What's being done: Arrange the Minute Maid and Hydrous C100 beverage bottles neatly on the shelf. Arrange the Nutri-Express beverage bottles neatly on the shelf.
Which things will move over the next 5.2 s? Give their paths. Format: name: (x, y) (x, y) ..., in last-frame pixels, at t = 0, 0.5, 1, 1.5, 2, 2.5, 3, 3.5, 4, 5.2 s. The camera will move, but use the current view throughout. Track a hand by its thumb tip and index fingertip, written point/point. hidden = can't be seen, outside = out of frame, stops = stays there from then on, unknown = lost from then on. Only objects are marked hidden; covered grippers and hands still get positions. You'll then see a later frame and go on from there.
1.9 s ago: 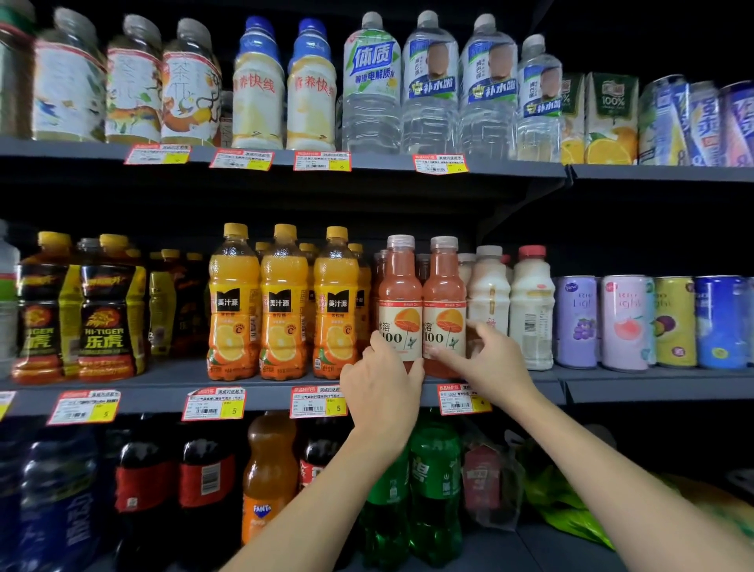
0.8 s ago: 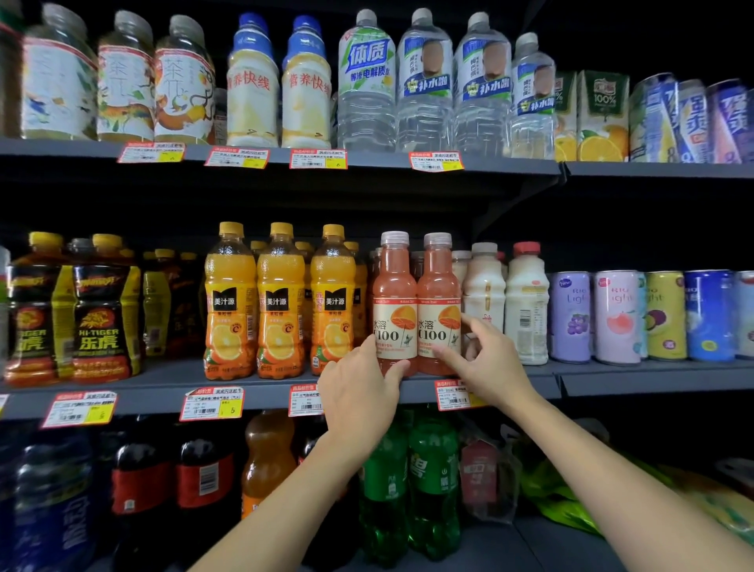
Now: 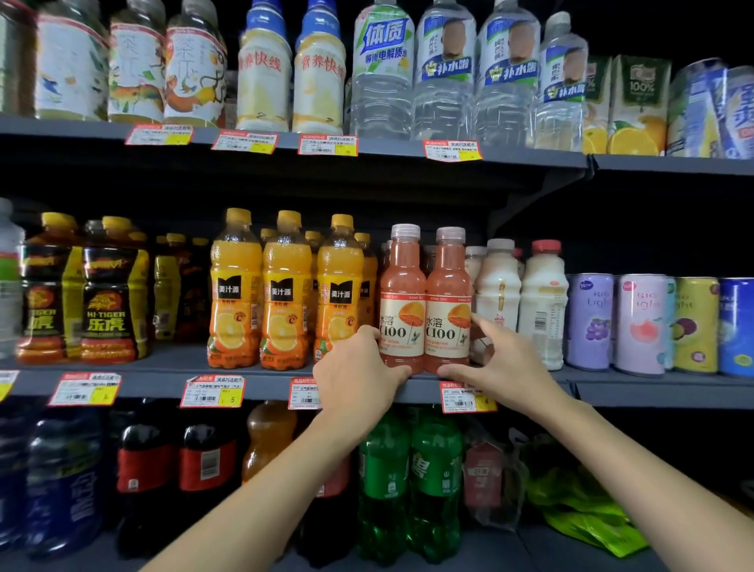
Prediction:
white-capped Nutri-Express bottle: (497, 300) (497, 300) (497, 300) (497, 300) (500, 303) (504, 304) (521, 305) (516, 307) (524, 306) (515, 305)
red-capped Nutri-Express bottle: (543, 304) (543, 304) (543, 304) (543, 304) (542, 304) (544, 304) (556, 306) stops
left hand: (410, 357)/(378, 326) (409, 357)/(377, 345) (417, 361)/(382, 338) (483, 344)/(469, 346) (522, 339)/(473, 326) (522, 335)/(488, 338) (528, 347)/(524, 356) (531, 346)/(508, 345) (543, 337)/(500, 339) (539, 347)/(496, 345)
right hand: (435, 370)/(450, 312) (454, 370)/(458, 331) (447, 368)/(454, 345) (489, 331)/(486, 340) (540, 332)/(558, 328) (540, 332)/(553, 339) (565, 344)/(565, 355) (564, 344)/(569, 352) (558, 339)/(584, 340) (559, 348)/(575, 329)

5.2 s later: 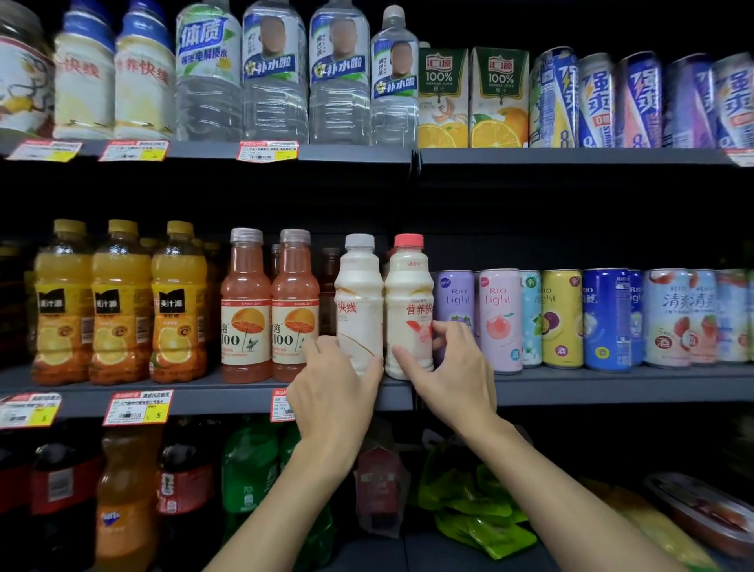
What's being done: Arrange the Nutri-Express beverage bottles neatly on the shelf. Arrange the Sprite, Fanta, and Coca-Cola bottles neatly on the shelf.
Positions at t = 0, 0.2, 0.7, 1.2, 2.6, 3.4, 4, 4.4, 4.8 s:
green Sprite bottle: (320, 528) (320, 528) (320, 528) (320, 528) (320, 528) (320, 528) (309, 471) (317, 478) (324, 484)
left hand: (379, 349)/(337, 349) (378, 353)/(334, 352) (365, 355)/(332, 348) (353, 351)/(332, 340) (355, 366)/(329, 347) (262, 488)/(251, 479) (266, 554)/(210, 539) (278, 553)/(228, 545) (261, 566)/(236, 529)
right hand: (398, 349)/(428, 328) (397, 354)/(423, 330) (390, 354)/(422, 328) (398, 350)/(420, 326) (389, 373)/(421, 323) (322, 501)/(341, 473) (278, 544)/(340, 508) (289, 558)/(334, 514) (301, 570)/(334, 520)

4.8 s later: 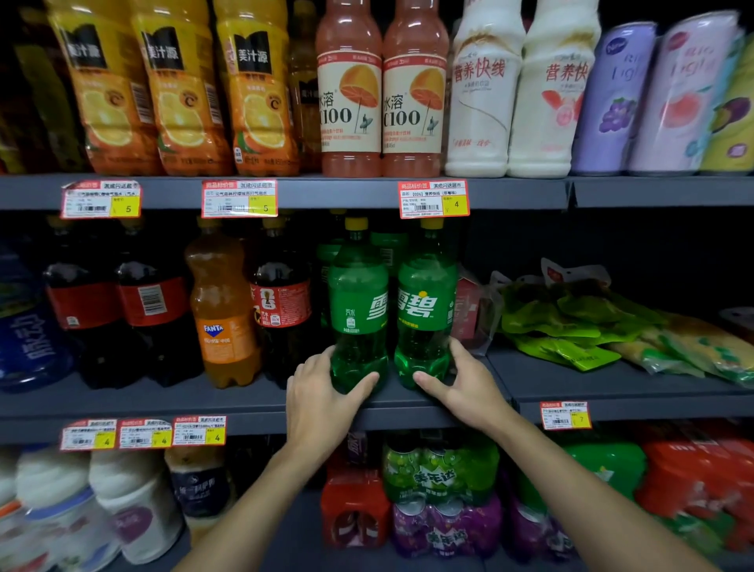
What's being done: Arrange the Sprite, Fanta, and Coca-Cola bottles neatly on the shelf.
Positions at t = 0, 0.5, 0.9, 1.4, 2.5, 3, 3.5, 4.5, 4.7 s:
green Sprite bottle: (426, 303) (424, 301) (413, 302) stops
left hand: (372, 370)/(337, 343) (380, 369)/(334, 341) (375, 373)/(326, 347) (366, 375)/(329, 342) (373, 371)/(321, 343) (330, 362)/(309, 348) (232, 351)/(189, 328) (230, 359)/(190, 338) (230, 361)/(185, 344)
right hand: (414, 373)/(430, 338) (404, 374)/(433, 341) (400, 375)/(423, 339) (400, 382)/(420, 343) (395, 377)/(414, 342) (389, 361)/(428, 336) (250, 360)/(297, 331) (258, 367)/(314, 335) (254, 365)/(309, 334)

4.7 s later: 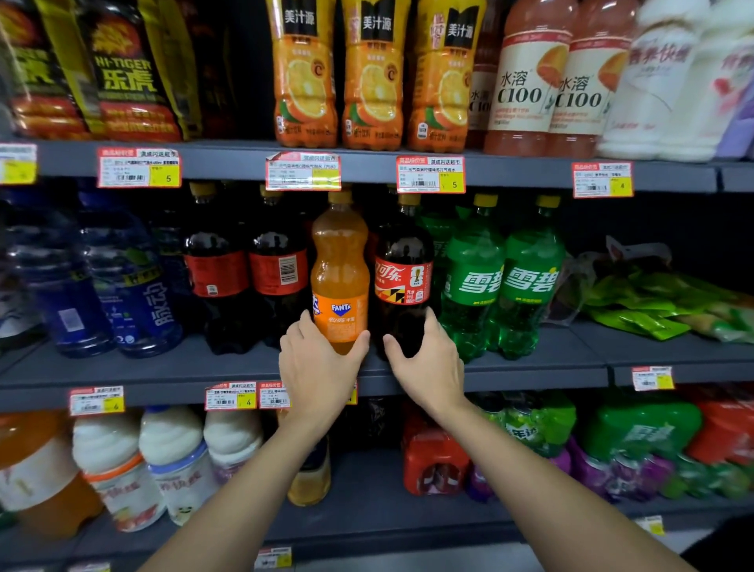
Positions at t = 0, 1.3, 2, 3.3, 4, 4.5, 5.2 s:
left hand: (363, 329)/(311, 313) (360, 339)/(320, 323) (362, 339)/(317, 320) (359, 341)/(324, 315) (366, 337)/(325, 318) (364, 339)/(328, 317) (357, 345)/(325, 317)

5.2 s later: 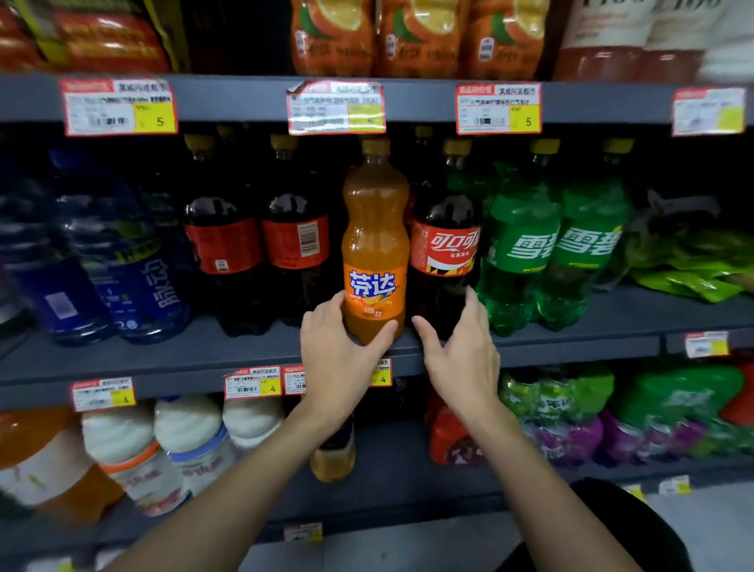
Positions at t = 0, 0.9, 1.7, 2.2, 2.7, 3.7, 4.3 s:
Coca-Cola bottle with black lettering: (296, 239) (296, 239) (296, 239) (296, 241) (288, 247) (284, 252) (280, 254)
left hand: (391, 321)/(352, 291) (383, 322)/(355, 290) (247, 308)/(200, 294) (255, 303)/(205, 286) (246, 306)/(202, 288) (243, 313)/(191, 290) (235, 314)/(212, 293)
right hand: (417, 316)/(468, 284) (441, 319)/(467, 282) (276, 331)/(315, 296) (275, 302)/(338, 283) (271, 315)/(327, 298) (260, 314)/(327, 295) (259, 317)/(318, 291)

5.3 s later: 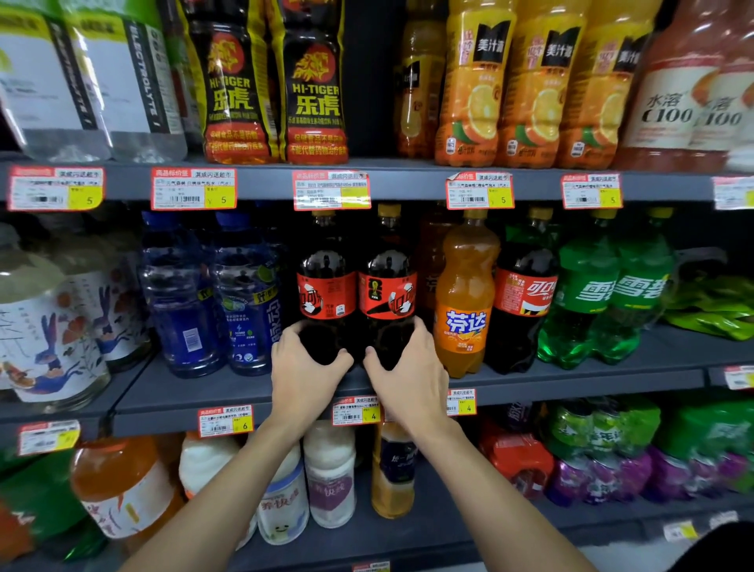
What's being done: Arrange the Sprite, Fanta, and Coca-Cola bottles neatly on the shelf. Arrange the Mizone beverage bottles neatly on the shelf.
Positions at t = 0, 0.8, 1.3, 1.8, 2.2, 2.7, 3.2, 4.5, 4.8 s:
Coca-Cola bottle with black lettering: (326, 295) (333, 296) (335, 298) (339, 299) (340, 300) stops
Coca-Cola bottle with black lettering: (388, 294) (395, 295) (397, 295) (402, 298) stops
left hand: (346, 348)/(308, 322) (350, 348)/(326, 329) (354, 344)/(313, 322) (359, 346)/(315, 328) (341, 352)/(318, 326) (340, 355)/(318, 328) (320, 355)/(301, 333) (212, 350)/(164, 340) (213, 361)/(157, 348)
right hand: (371, 344)/(412, 315) (390, 332)/(424, 311) (378, 343)/(434, 310) (385, 350)/(437, 319) (394, 361)/(430, 334) (391, 360)/(431, 328) (356, 378)/(384, 355) (228, 356)/(279, 337) (234, 358)/(287, 340)

